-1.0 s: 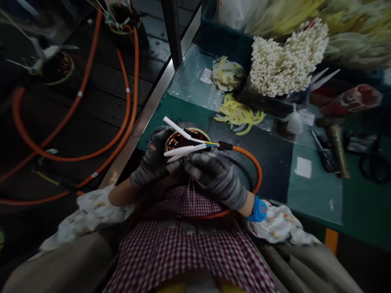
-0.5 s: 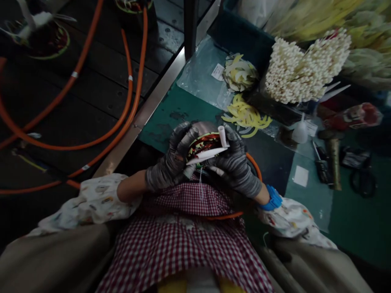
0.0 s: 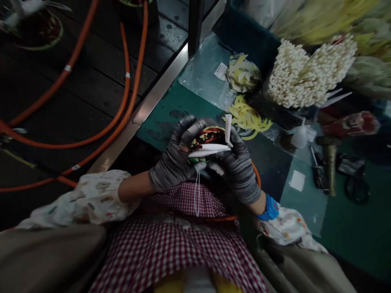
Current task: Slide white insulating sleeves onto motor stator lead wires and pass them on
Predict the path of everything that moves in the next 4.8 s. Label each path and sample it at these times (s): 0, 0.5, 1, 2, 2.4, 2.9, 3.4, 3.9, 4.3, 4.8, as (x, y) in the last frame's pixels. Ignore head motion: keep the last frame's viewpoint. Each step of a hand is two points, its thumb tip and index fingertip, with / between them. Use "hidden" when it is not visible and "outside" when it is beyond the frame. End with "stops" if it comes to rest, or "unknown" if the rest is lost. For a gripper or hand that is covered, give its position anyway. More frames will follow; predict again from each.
motor stator with white sleeves and orange cable: (209, 146) (219, 147) (217, 144) (205, 132) (201, 128) (203, 130) (204, 130) (201, 133) (199, 133) (203, 132)
thin white cable tie: hidden hidden hidden hidden hidden hidden (221, 159) (206, 146) (212, 145) (204, 147)
left hand: (208, 161)/(205, 125) (213, 161)/(223, 126) (208, 159)/(220, 124) unknown
right hand: (206, 161)/(214, 137) (218, 161)/(214, 151) (211, 160)/(209, 147) (291, 112)/(301, 108) (299, 99)/(300, 104) (375, 109)/(363, 105) (241, 166)/(232, 165) (203, 131)/(204, 133) (211, 135)/(210, 133) (207, 150)/(205, 146)

